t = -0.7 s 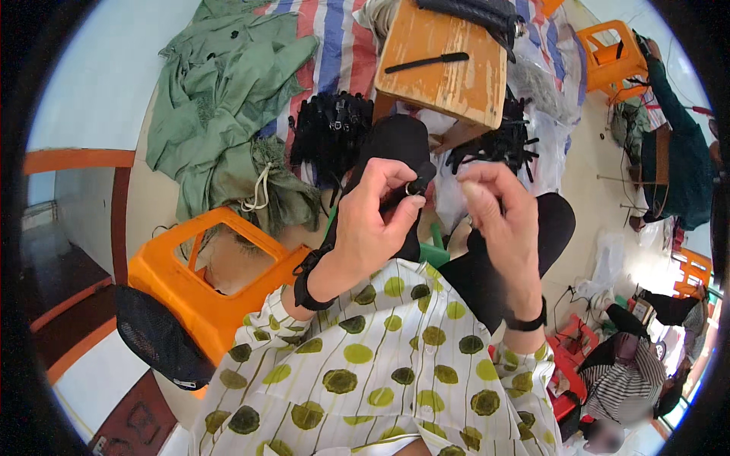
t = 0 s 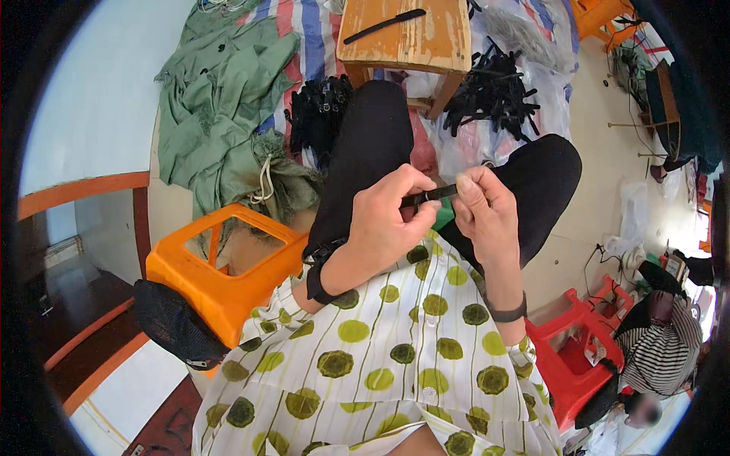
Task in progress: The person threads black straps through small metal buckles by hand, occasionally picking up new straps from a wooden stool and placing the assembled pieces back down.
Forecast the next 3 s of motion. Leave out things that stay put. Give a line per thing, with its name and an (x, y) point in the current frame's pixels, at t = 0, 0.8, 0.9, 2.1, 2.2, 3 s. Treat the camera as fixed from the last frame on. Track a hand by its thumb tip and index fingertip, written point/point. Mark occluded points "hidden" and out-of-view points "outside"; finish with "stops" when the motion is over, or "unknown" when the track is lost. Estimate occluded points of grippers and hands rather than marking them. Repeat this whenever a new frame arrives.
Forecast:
black strap with metal buckle: (427, 196) (425, 211) (424, 213) (414, 241) (415, 245) (404, 252)
left hand: (429, 202)/(424, 188) (429, 217)/(424, 204) (429, 217)/(424, 204) (421, 249)/(420, 233) (420, 252)/(419, 237) (409, 258)/(404, 249)
right hand: (465, 179)/(459, 192) (459, 193)/(451, 207) (458, 193)/(450, 207) (434, 238)/(436, 244) (431, 242)/(433, 249) (427, 245)/(423, 257)

